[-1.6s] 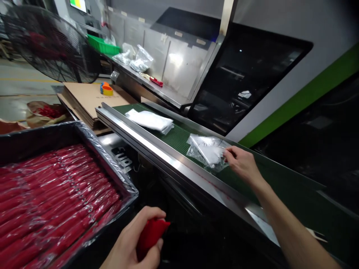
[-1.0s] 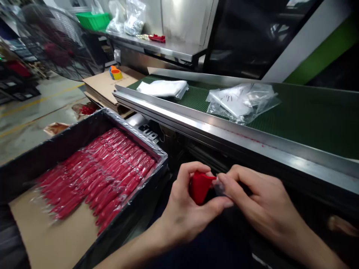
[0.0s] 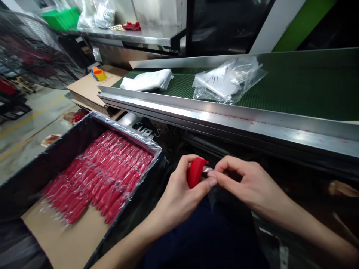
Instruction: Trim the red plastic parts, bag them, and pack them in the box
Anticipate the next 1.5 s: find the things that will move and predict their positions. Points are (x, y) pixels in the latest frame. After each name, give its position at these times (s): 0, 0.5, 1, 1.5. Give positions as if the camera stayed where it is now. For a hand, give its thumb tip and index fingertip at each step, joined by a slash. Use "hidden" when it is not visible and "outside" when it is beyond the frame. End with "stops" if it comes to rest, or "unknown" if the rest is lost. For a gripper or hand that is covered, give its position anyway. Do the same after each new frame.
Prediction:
red plastic handle part: (196, 171) (200, 173) (207, 172) (220, 165)
clear plastic sleeve bag: (210, 179) (212, 178) (211, 190) (198, 165)
left hand: (215, 180)/(204, 165) (201, 177)/(200, 162) (201, 179)/(203, 152) (189, 161)/(188, 153)
right hand: (211, 171)/(217, 180) (216, 171)/(223, 179) (216, 170)/(215, 174) (245, 197)/(233, 182)

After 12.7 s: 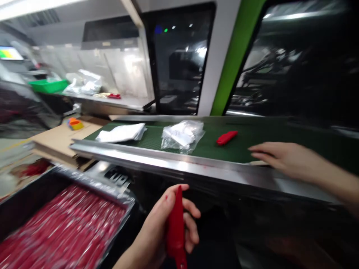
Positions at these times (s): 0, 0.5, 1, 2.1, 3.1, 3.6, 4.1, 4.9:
trimming knife with pale handle: (258, 163) (243, 201) (226, 246) (232, 252) (239, 256) (245, 260) (231, 229) (221, 226)
red plastic handle part: (176, 226) (172, 236) (173, 224) (206, 230) (198, 223) (194, 227) (190, 227) (184, 257)
left hand: (175, 192)/(190, 190) (156, 202)/(178, 202) (161, 200)/(171, 198) (198, 250)/(191, 224) (184, 232)/(182, 216) (180, 211)/(181, 206) (181, 213)/(184, 209) (185, 224)/(195, 227)

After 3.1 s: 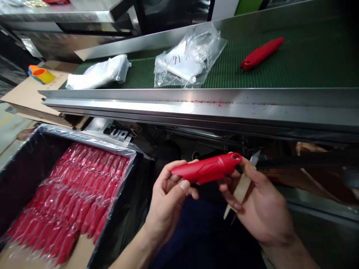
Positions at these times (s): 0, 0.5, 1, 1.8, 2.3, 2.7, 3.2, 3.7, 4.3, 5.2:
trimming knife with pale handle: (242, 187) (246, 191) (233, 170) (225, 170) (224, 173) (238, 193) (224, 195) (249, 169) (254, 166) (246, 175)
red plastic handle part: (206, 169) (203, 171) (199, 170) (195, 200) (196, 201) (193, 188) (193, 176) (193, 194) (194, 193) (185, 209)
left hand: (189, 180)/(185, 164) (182, 158)/(183, 153) (184, 159)/(187, 156) (190, 173)/(204, 174) (192, 176)/(202, 175) (187, 164)/(198, 163) (181, 151)/(193, 153) (217, 192)/(205, 170) (219, 194)/(208, 174) (208, 199)/(212, 187)
right hand: (246, 161)/(231, 158) (222, 187)/(218, 172) (224, 177)/(220, 153) (235, 182)/(214, 171) (232, 182)/(212, 173) (226, 201)/(203, 193) (237, 205)/(212, 199) (237, 181)/(216, 168) (247, 174)/(228, 159) (238, 183)/(216, 170)

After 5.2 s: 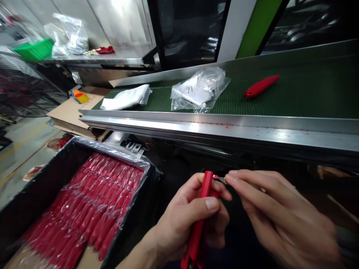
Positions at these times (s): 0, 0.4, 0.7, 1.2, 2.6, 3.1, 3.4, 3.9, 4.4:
trimming knife with pale handle: (252, 187) (251, 189) (252, 187) (251, 180) hidden hidden hidden (299, 190) (286, 194)
red plastic handle part: (198, 220) (198, 224) (200, 225) (201, 226) (239, 102) stops
red plastic handle part: (261, 87) (261, 87) (261, 87) (261, 87) (261, 87) (258, 113) (255, 137) (246, 216) (233, 229)
left hand: (220, 203)/(224, 196) (207, 193)/(217, 193) (209, 197)/(225, 204) (202, 185)/(224, 203) unknown
right hand: (247, 195)/(226, 181) (248, 202)/(228, 190) (244, 199)/(226, 188) (250, 190)/(242, 176) unknown

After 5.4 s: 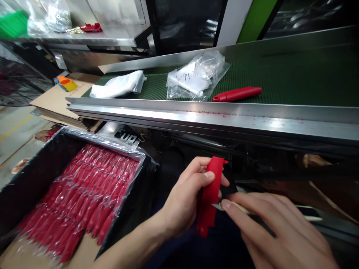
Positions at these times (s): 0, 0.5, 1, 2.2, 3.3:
trimming knife with pale handle: (255, 211) (252, 197) (268, 178) (268, 177) (267, 170)
red plastic handle part: (210, 196) (208, 186) (213, 206) (223, 215) (210, 234)
left hand: (214, 173)/(219, 171) (215, 164)/(214, 159) (240, 199)/(225, 178) (247, 226)/(248, 199) (216, 197)/(251, 218)
right hand: (246, 220)/(222, 208) (259, 213)/(243, 201) (260, 185)/(240, 172) (271, 189)/(255, 172) (278, 182)/(267, 168)

